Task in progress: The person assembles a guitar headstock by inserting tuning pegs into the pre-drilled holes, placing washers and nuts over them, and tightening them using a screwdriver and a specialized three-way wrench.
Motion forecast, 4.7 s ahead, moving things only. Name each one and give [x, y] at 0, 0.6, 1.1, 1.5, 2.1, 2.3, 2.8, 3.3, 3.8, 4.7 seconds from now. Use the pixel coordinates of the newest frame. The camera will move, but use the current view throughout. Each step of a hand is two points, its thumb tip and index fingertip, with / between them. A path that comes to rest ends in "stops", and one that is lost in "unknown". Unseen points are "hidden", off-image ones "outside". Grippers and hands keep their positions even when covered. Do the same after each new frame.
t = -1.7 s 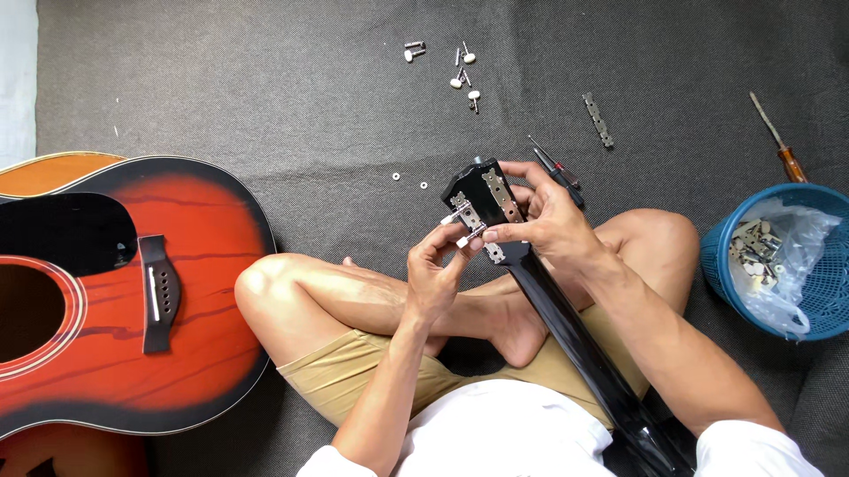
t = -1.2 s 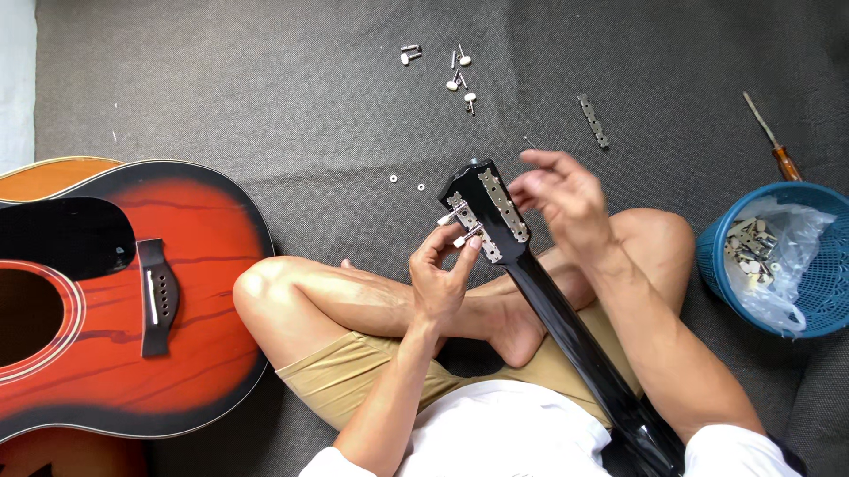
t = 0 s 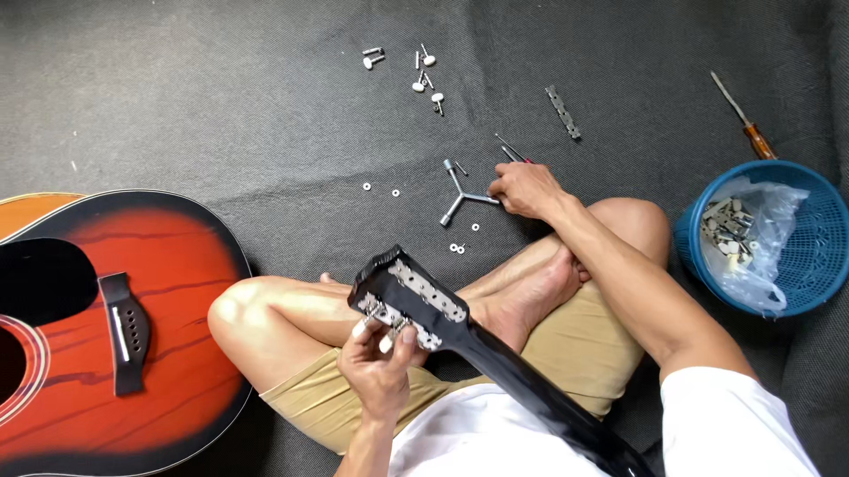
black guitar: [501, 368] [523, 321] [536, 297] [529, 313] [527, 318] [527, 318] [528, 317] [527, 318] [526, 321] [525, 300]
white-knobbed tuning peg: [391, 338] [423, 264] [444, 237] stops
left hand: [409, 328]/[394, 336] [436, 265]/[424, 260] [460, 238]/[449, 227] [456, 247]/[447, 228] stops
right hand: [496, 194]/[490, 194] [501, 191]/[503, 186] [495, 230]/[496, 223] [461, 242]/[459, 242] [457, 238]/[457, 240] [457, 238]/[457, 242] [456, 239]/[456, 241] [459, 238]/[457, 240] [455, 240]/[453, 245] [546, 162]/[547, 161]

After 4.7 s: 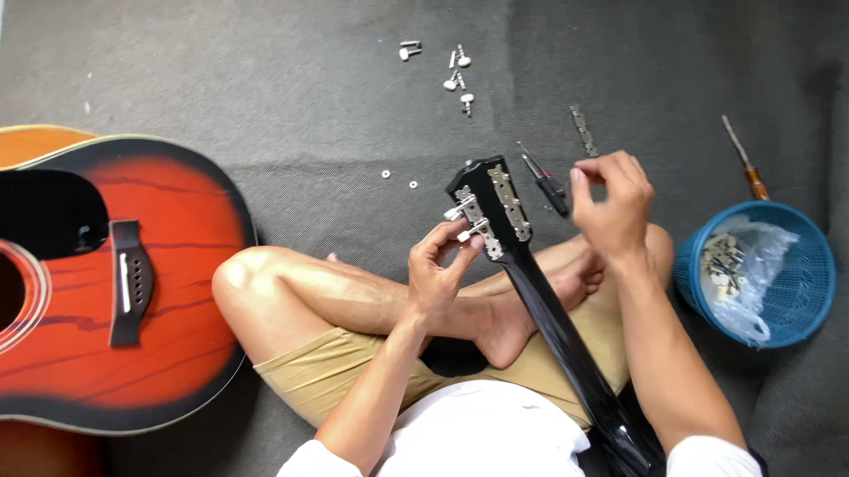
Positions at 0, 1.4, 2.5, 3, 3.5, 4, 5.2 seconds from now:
black guitar: [541, 298] [542, 303] [541, 305] [539, 305] [533, 307] [534, 318] [547, 365]
black-handled screwdriver: [547, 187] [543, 275] [525, 267] [518, 267] [501, 265] [500, 287] [515, 429]
white-knobbed tuning peg: [470, 233] [472, 233] [473, 233] [472, 233] [471, 233] [469, 234] [468, 264]
left hand: [479, 241]/[472, 221] [485, 240]/[474, 221] [486, 239]/[475, 220] [486, 240]/[475, 222] [484, 241]/[473, 222] [483, 247]/[469, 227] [489, 276]/[473, 250]
right hand: [577, 171]/[579, 170] [557, 302]/[564, 287] [542, 296]/[536, 282] [525, 290]/[538, 276] [522, 283]/[519, 267] [514, 295]/[512, 280] [523, 411]/[535, 386]

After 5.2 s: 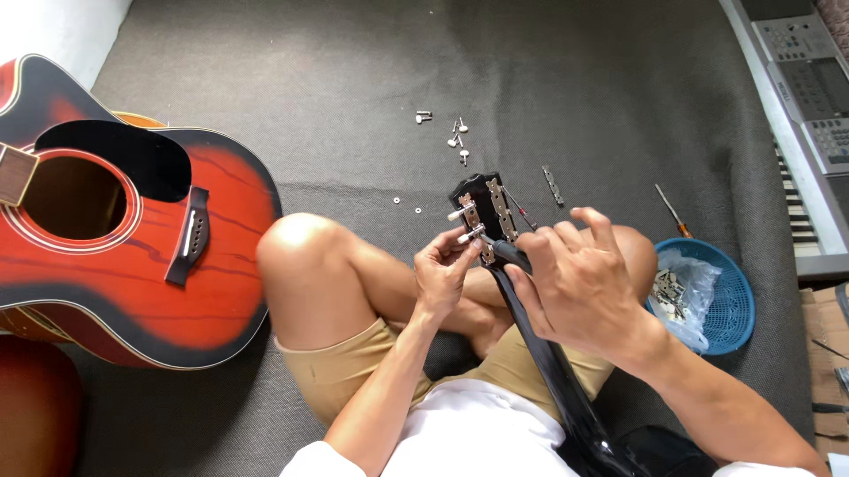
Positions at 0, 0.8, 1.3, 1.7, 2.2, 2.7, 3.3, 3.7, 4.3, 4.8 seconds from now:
black guitar: [527, 318] [517, 288] [519, 280] [519, 280] [521, 283] [518, 279] [525, 282] [520, 276] stops
black-handled screwdriver: [508, 252] [489, 214] [497, 204] [505, 212] [496, 208] [502, 210] stops
right hand: [512, 266]/[519, 246] [501, 228]/[498, 217] [505, 215]/[508, 208] [498, 224]/[533, 224] [504, 223]/[504, 216] [509, 228]/[515, 212] [502, 218]/[541, 227] [512, 218]/[517, 215] [506, 214]/[519, 212] [515, 219]/[520, 216]

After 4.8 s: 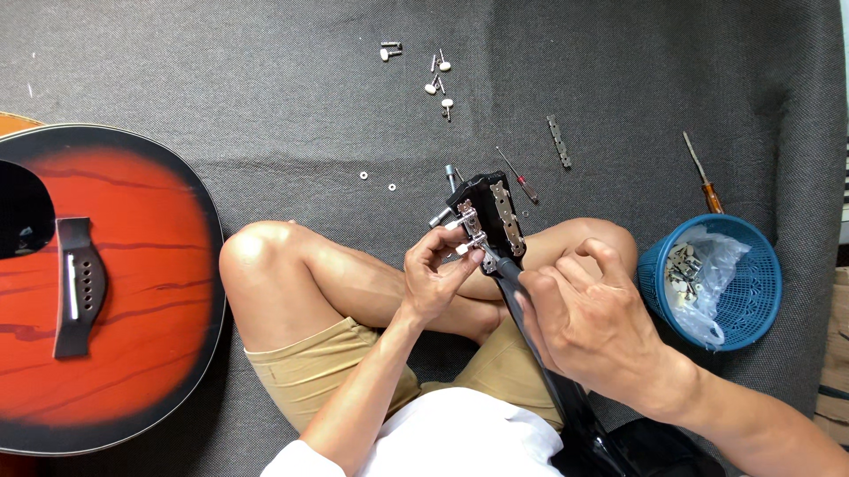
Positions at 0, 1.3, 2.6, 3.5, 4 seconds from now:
left hand: [479, 254]/[467, 240] [481, 252]/[466, 241] [482, 251]/[467, 214] [476, 254]/[474, 244] [475, 256]/[469, 256]
right hand: [520, 290]/[528, 285] [530, 293]/[519, 281] [519, 291]/[507, 277] stops

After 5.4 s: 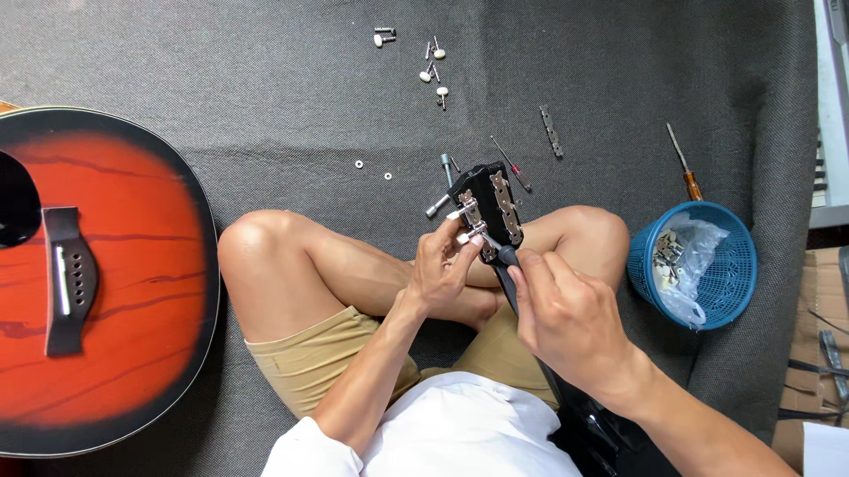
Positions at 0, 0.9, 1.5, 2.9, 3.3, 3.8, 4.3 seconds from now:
black guitar: [515, 298] [504, 311] [494, 306] [497, 299] [490, 299] [496, 302] [496, 302]
black-handled screwdriver: [505, 254] [552, 159] [549, 172] stops
white-knobbed tuning peg: [468, 236] [433, 236] [428, 243] [435, 239] [444, 242] stops
small metal screw: [455, 164] [455, 164] [464, 158] hidden hidden [462, 143] [463, 142]
left hand: [478, 239]/[472, 242] [448, 236]/[444, 241] [440, 246]/[437, 241] [445, 222]/[450, 216] [431, 205]/[429, 217] [389, 46]/[387, 43] [400, 29]/[397, 28]
right hand: [516, 272]/[518, 265] [566, 176]/[565, 171] [471, 167]/[471, 155] [478, 155]/[481, 155] [471, 153]/[475, 155] [469, 143]/[470, 141] [467, 139]/[470, 141]

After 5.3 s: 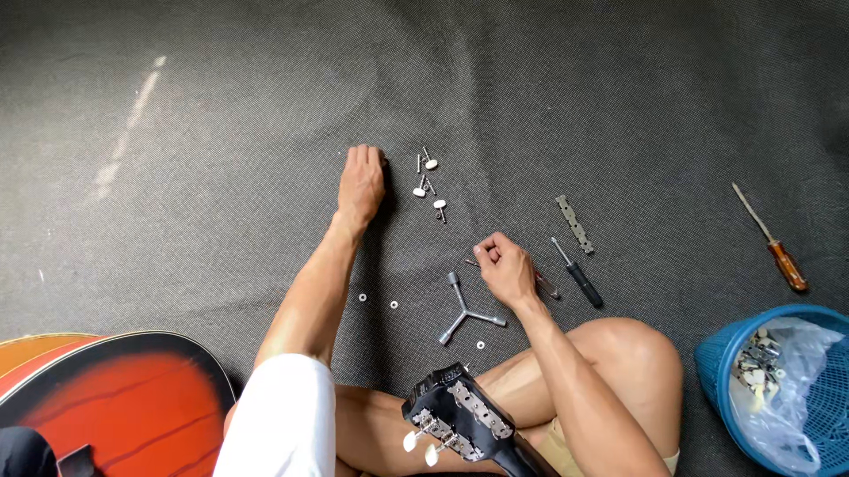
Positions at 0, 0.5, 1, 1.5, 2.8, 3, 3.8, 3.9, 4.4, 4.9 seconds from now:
black guitar: [515, 457] [515, 457] [515, 457] [515, 457] [506, 408] [504, 404] outside stops
left hand: [381, 166]/[372, 164] [374, 235]/[372, 233] [417, 324]/[414, 322] [426, 330]/[421, 324] outside outside outside outside outside/[400, 469] outside/[394, 474]
right hand: [479, 251]/[480, 254] [478, 256]/[479, 258] [458, 325]/[458, 317] [454, 325]/[455, 319] outside outside outside outside outside outside

